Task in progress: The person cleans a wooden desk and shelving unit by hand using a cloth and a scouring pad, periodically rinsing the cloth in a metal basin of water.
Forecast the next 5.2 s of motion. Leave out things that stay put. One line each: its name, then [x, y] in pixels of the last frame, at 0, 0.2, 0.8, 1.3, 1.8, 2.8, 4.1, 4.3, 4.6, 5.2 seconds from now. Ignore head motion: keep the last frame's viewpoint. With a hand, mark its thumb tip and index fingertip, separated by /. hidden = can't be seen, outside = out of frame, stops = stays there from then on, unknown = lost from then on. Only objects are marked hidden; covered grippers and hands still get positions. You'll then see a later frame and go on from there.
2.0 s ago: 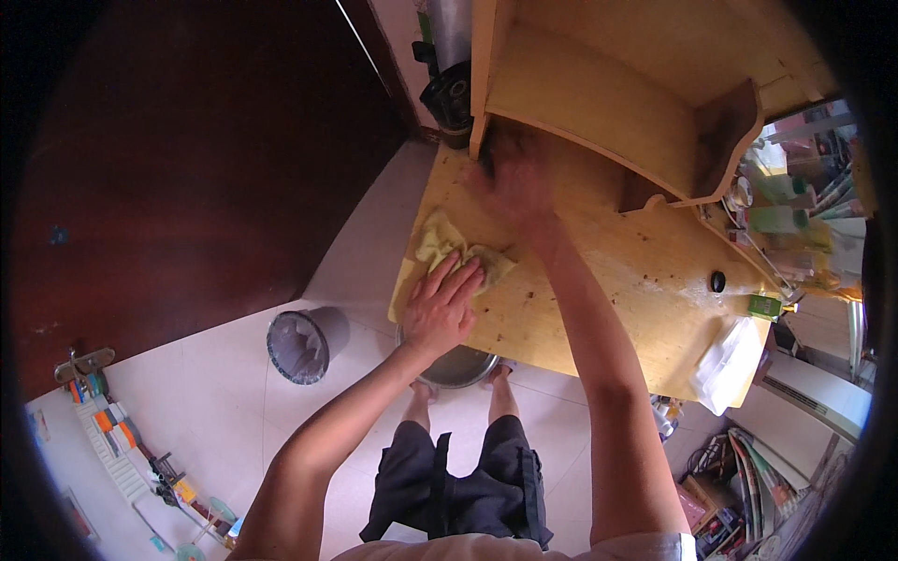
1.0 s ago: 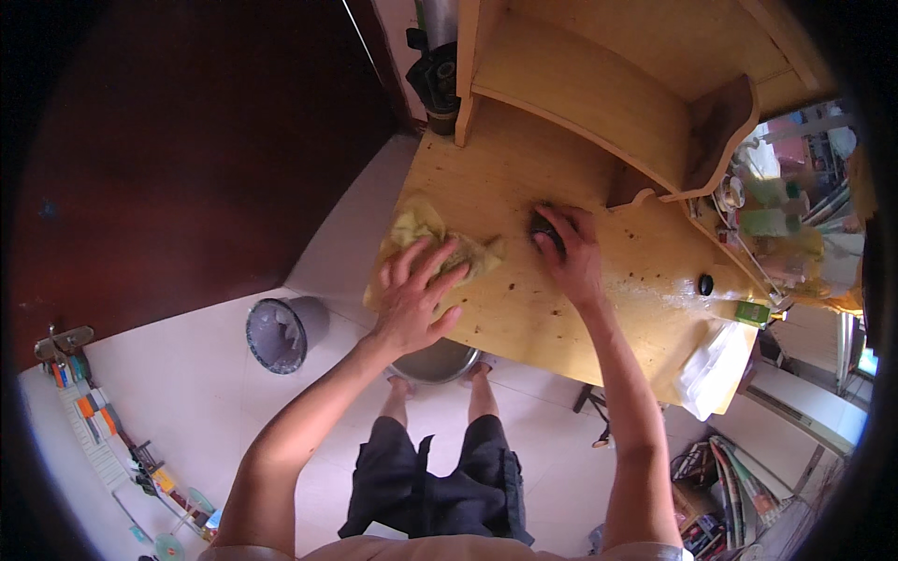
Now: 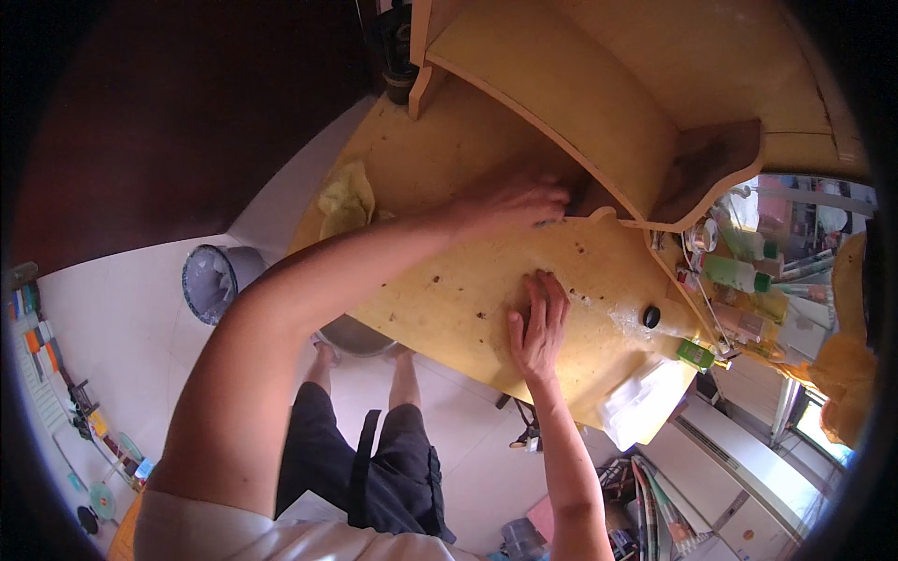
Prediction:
yellow cleaning cloth: [347, 201] [347, 201] [347, 201] [411, 248] [371, 224] hidden [379, 119] [429, 164] [410, 318] [298, 185]
steel wool scouring pad: [547, 220] [544, 235] [529, 292] [579, 217] [561, 193] [537, 337] [455, 283] [456, 268] [424, 190] [526, 255]
left hand: [550, 210]/[563, 195] [549, 167]/[559, 153] [517, 314]/[532, 300] [376, 273]/[401, 243] [346, 259]/[362, 213] [484, 137]/[482, 118] [389, 170]/[405, 132] [437, 209]/[457, 175] [477, 322]/[489, 311] [341, 223]/[341, 179]
right hand: [517, 311]/[531, 280] [502, 309]/[516, 276] [560, 322]/[559, 309] [580, 222]/[600, 210] [558, 205]/[580, 186] [525, 334]/[543, 317] [446, 285]/[460, 265] [446, 268]/[461, 246] [419, 193]/[421, 168] [524, 252]/[535, 230]

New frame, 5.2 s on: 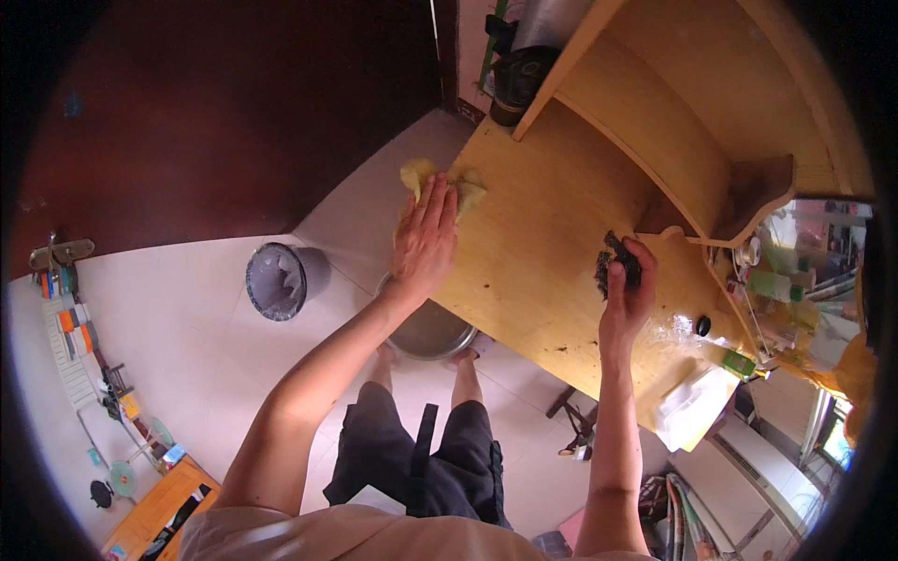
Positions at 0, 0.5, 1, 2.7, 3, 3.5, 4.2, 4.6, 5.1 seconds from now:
yellow cleaning cloth: [438, 189] [622, 280] [477, 232] [598, 265] [648, 287] [565, 306] [626, 368] [425, 343] [279, 316]
steel wool scouring pad: [617, 266] [660, 319] [543, 192] [653, 395] [665, 380] [678, 360] [682, 418] [604, 396] [426, 360]
left hand: [451, 228]/[454, 188] [614, 314]/[637, 294] [474, 276]/[483, 238] [575, 301]/[600, 285] [629, 303]/[650, 299] [562, 341]/[580, 308] [602, 392]/[614, 394] [411, 366]/[421, 358] [270, 310]/[279, 305]
right hand: [616, 264]/[625, 246] [659, 317]/[668, 301] [543, 199]/[555, 165] [654, 394]/[662, 379] [669, 378]/[675, 363] [683, 359]/[688, 346] [687, 427]/[691, 409] [610, 409]/[617, 384] [427, 363]/[449, 343]

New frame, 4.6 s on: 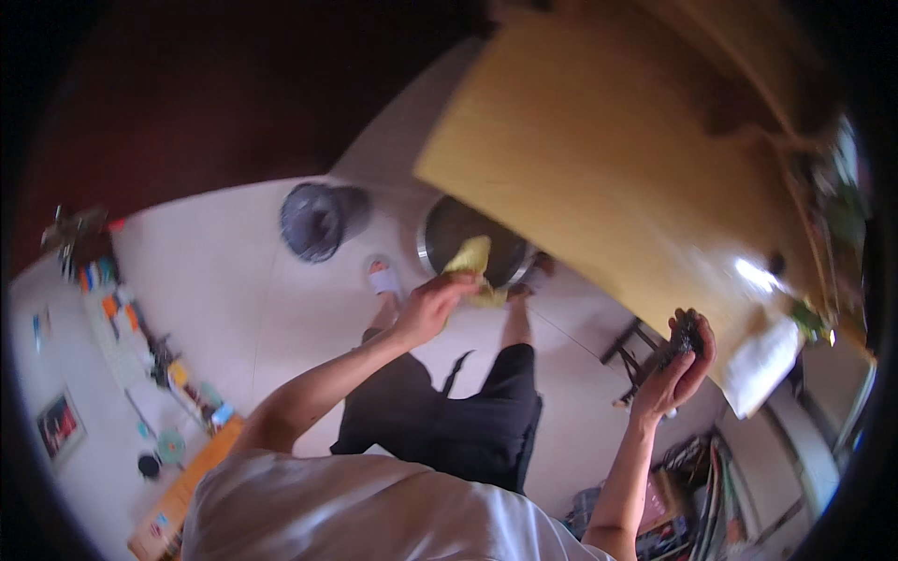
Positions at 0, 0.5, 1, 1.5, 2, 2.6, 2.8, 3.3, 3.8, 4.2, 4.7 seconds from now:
yellow cleaning cloth: [473, 271] [312, 255] [290, 247] [285, 254] [302, 249] [304, 248] [308, 245] [379, 274] [475, 245] stops
steel wool scouring pad: [683, 337] [595, 306] hidden hidden hidden hidden hidden hidden hidden hidden hidden
left hand: [457, 297]/[468, 288] [303, 250]/[312, 244] [281, 252]/[295, 235] [273, 260]/[288, 242] [285, 251]/[292, 245] [294, 242]/[300, 245] [283, 236]/[288, 241] [359, 254]/[364, 254] [457, 261]/[460, 262] [441, 236]/[434, 228] [469, 230]/[477, 232]
right hand: [690, 354]/[697, 322] [473, 287]/[500, 263] [362, 229]/[372, 208] [292, 230]/[294, 230] [299, 235]/[310, 237] [303, 231]/[304, 233] [312, 225]/[313, 224] [426, 255]/[424, 256] [503, 243]/[512, 230] [505, 232]/[514, 229] [479, 228]/[485, 230]

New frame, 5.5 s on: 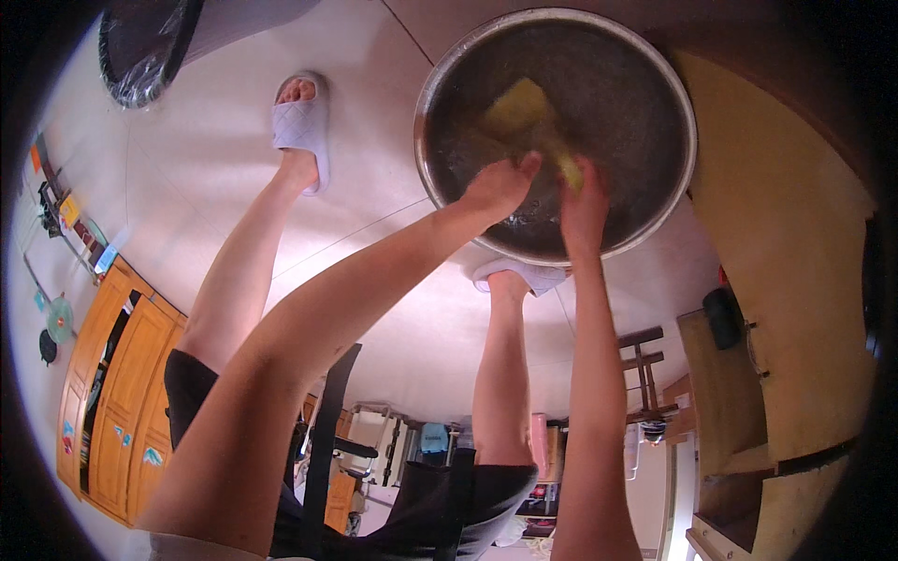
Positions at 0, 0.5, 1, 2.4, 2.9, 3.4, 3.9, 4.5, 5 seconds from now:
yellow cleaning cloth: [530, 129] [551, 214] [537, 180] hidden hidden [508, 500] hidden hidden hidden
left hand: [528, 167]/[520, 171] [546, 240]/[546, 226] [558, 208]/[557, 208] [526, 253]/[522, 240] [541, 281]/[564, 269] [471, 521]/[587, 507] unknown
right hand: [556, 185]/[564, 156] [580, 220]/[572, 178] [575, 217]/[568, 189] [537, 242]/[547, 217] [495, 304]/[511, 302] [508, 508]/[545, 438] unknown

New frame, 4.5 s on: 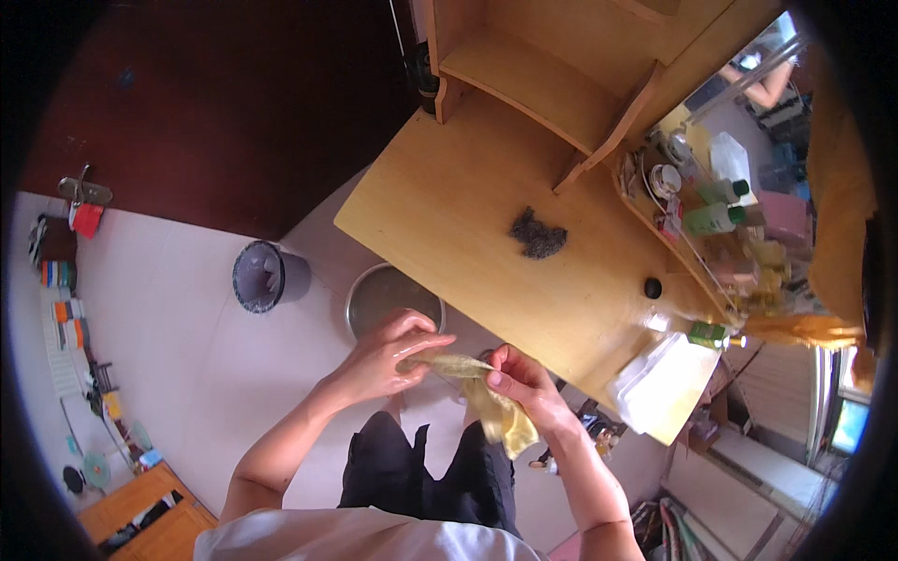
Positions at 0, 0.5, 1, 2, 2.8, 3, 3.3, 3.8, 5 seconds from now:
yellow cleaning cloth: [484, 397] [484, 293] [438, 166] [487, 49] [586, 123] [545, 94] [486, 60] [496, 133] outside
left hand: [430, 378]/[448, 340] [464, 308]/[474, 313] [348, 204]/[347, 204] [490, 90]/[488, 48] [572, 165]/[584, 123] [539, 135]/[527, 111] [516, 98]/[488, 85] [532, 123]/[516, 134] outside
right hand: [488, 376]/[492, 374] [522, 313]/[513, 296] [524, 168]/[544, 157] [560, 304]/[556, 294] [543, 323]/[546, 306] [542, 326]/[545, 308] [544, 324]/[548, 308] [536, 327]/[541, 309] [534, 320]/[542, 304]

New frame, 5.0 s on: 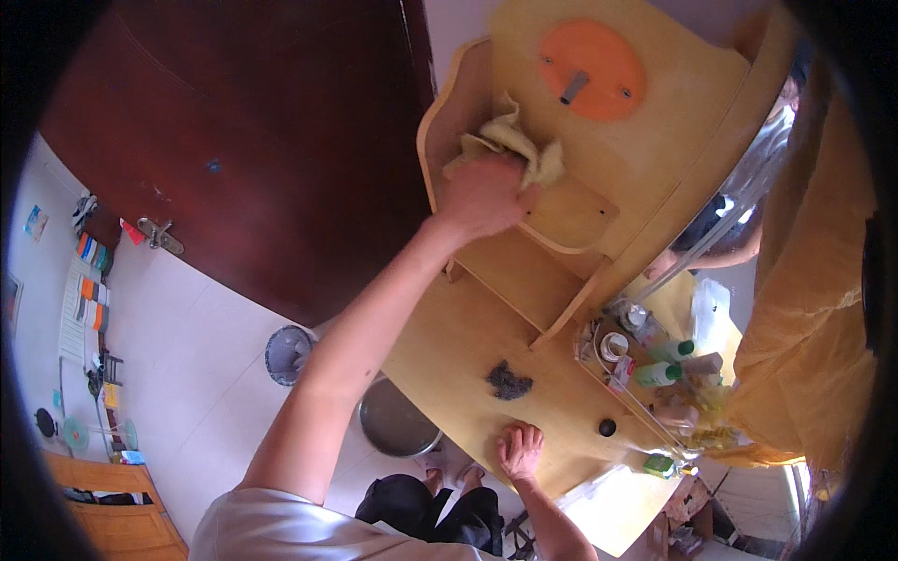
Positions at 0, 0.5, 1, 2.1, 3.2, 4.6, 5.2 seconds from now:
yellow cleaning cloth: [508, 149] [622, 240] [439, 202] [572, 333] [556, 313] [464, 246] [452, 272]
left hand: [540, 191]/[516, 182] [601, 274]/[608, 254] [431, 226]/[443, 216] [549, 360]/[565, 346] [552, 370]/[548, 330] [488, 276]/[464, 237] [487, 299]/[460, 262]
right hand: [500, 443]/[509, 431] [504, 443]/[512, 432] [502, 444]/[508, 434] [506, 449]/[515, 437] [509, 464]/[522, 442] [513, 447]/[523, 438] [509, 446]/[520, 439]

